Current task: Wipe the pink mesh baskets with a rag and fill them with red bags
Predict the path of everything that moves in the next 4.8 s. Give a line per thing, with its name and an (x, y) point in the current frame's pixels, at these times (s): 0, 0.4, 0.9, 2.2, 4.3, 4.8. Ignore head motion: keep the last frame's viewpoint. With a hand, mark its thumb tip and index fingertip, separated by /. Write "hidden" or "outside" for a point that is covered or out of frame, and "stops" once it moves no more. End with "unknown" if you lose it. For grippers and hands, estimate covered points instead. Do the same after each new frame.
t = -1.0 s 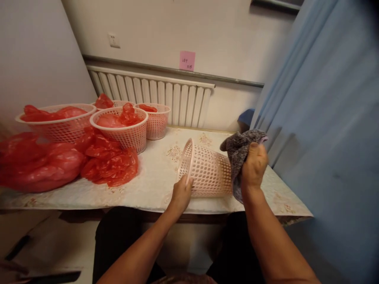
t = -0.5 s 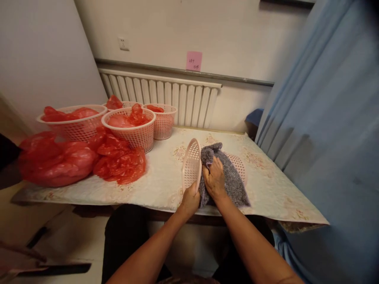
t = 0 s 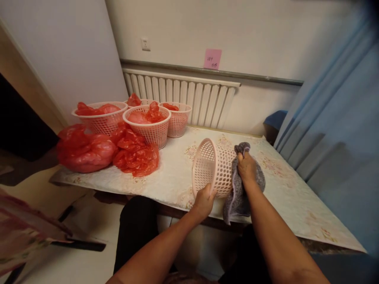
pink mesh basket: (219, 170) (221, 171) (217, 171) (220, 171) (210, 168) (214, 173)
gray rag: (240, 185) (245, 188) (240, 180) hidden (224, 171) (242, 186)
left hand: (215, 190)/(217, 189) (215, 195)/(217, 194) (214, 191)/(218, 189) (215, 196)/(220, 192) (219, 196)/(228, 190) (222, 207)/(233, 202)
right hand: (241, 154)/(239, 156) (253, 162)/(251, 164) (224, 183)/(221, 173) unknown

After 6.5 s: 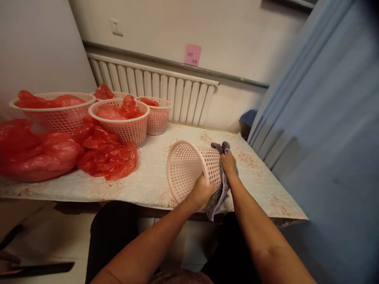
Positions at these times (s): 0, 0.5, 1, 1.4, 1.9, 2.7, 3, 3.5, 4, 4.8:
pink mesh basket: (194, 170) (188, 167) (184, 165) (188, 167) (186, 166) (187, 172) (187, 173) (189, 170) (183, 166) (186, 173)
gray rag: (221, 181) (213, 181) (200, 178) (214, 181) (204, 171) (206, 183) (207, 186) (218, 182) (200, 169) (215, 183)
left hand: (216, 182)/(218, 168) (206, 186)/(211, 177) (199, 191)/(206, 183) (198, 198)/(208, 189) (198, 196)/(206, 187) (205, 206)/(209, 190) (209, 171)/(209, 157) (215, 186)/(217, 168) (206, 186)/(210, 178) (202, 210)/(213, 189)
right hand: (224, 154)/(223, 153) (217, 174)/(215, 170) (200, 160)/(199, 150) (221, 153)/(219, 153) (199, 182)/(201, 172) (204, 155)/(200, 154) (205, 157)/(201, 156) (224, 154)/(222, 156) (198, 177)/(196, 169) (216, 154)/(215, 152)

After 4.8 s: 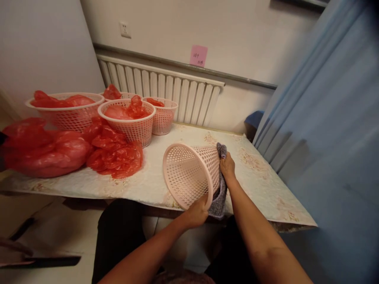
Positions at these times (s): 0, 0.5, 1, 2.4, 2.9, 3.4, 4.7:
pink mesh basket: (191, 174) (188, 171) hidden (180, 167) (179, 171) (183, 172) (180, 167)
gray rag: (220, 185) (215, 191) (200, 179) (202, 182) (197, 185) (211, 187) (188, 178)
left hand: (207, 211)/(219, 191) (211, 192)/(214, 174) unknown
right hand: (222, 155)/(220, 153) (223, 168)/(220, 170) (199, 181)/(197, 170) (203, 182)/(200, 174) (193, 163)/(191, 152) (208, 151)/(207, 145) (188, 179)/(185, 165)

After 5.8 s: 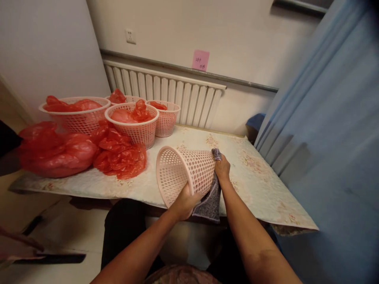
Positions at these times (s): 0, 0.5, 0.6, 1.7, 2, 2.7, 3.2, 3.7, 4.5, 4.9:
pink mesh basket: (185, 174) (182, 173) (182, 173) (183, 174) (183, 173) (182, 183) (185, 184) (187, 182) stops
gray rag: (212, 192) (192, 180) (192, 181) (199, 175) (191, 182) (209, 197) (214, 195) (216, 195) (213, 194) (218, 192)
left hand: (205, 194)/(206, 176) (203, 195)/(205, 179) (202, 197)/(205, 182) (197, 207)/(207, 188) (195, 207)/(205, 195) (210, 195)/(211, 181) (209, 194)/(212, 179) (209, 202)/(216, 182) (210, 214)/(217, 195) (210, 215)/(216, 192)
right hand: (218, 157)/(216, 155) (193, 182)/(188, 167) (191, 179)/(187, 164) (202, 179)/(200, 164) (190, 175)/(186, 161) (206, 164)/(201, 154) (213, 162)/(209, 154) (222, 169)/(219, 162) (207, 159)/(204, 153) (220, 157)/(217, 158)

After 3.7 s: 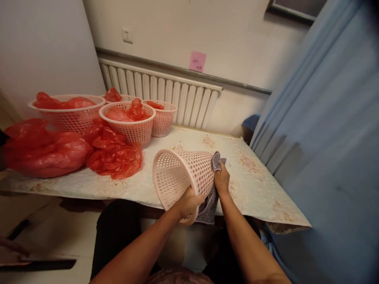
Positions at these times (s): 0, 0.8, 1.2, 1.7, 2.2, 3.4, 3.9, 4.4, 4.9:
pink mesh basket: (184, 180) (181, 181) (183, 179) (181, 176) hidden (176, 182) (176, 181) (180, 179) (174, 177)
gray rag: (212, 194) (210, 192) (215, 191) (207, 195) (195, 187) (197, 186) (201, 192) (212, 189) (195, 184)
left hand: (206, 199)/(212, 180) (207, 211)/(213, 193) (206, 213)/(212, 190) (204, 195)/(207, 172) unknown
right hand: (218, 168)/(216, 161) (203, 158)/(200, 152) (216, 156)/(213, 157) (214, 173)/(213, 164) (190, 168)/(187, 156) (188, 166)/(183, 156) (193, 162)/(188, 153) (214, 161)/(211, 160) (193, 180)/(188, 168)

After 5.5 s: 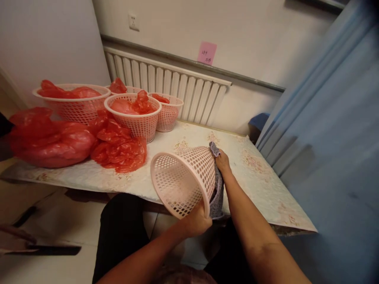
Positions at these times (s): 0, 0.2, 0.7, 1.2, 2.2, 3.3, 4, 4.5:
pink mesh basket: (185, 178) (185, 178) (185, 180) (186, 178) (182, 175) (176, 170) (178, 167) (177, 167)
gray rag: (217, 188) (217, 189) (218, 189) (218, 190) (210, 181) (206, 186) (195, 185) (192, 186)
left hand: (210, 219)/(216, 191) (213, 210)/(214, 187) (215, 209)/(220, 191) (215, 211)/(221, 190) (210, 198)/(208, 179) (198, 189)/(201, 174) (193, 186)/(198, 173) (192, 186)/(199, 177)
right hand: (215, 151)/(211, 151) (216, 152)/(213, 153) (219, 155)/(215, 156) (220, 156)/(217, 157) (211, 183)/(212, 170) (208, 151)/(206, 146) (194, 185)/(197, 170) (186, 173)/(183, 157)

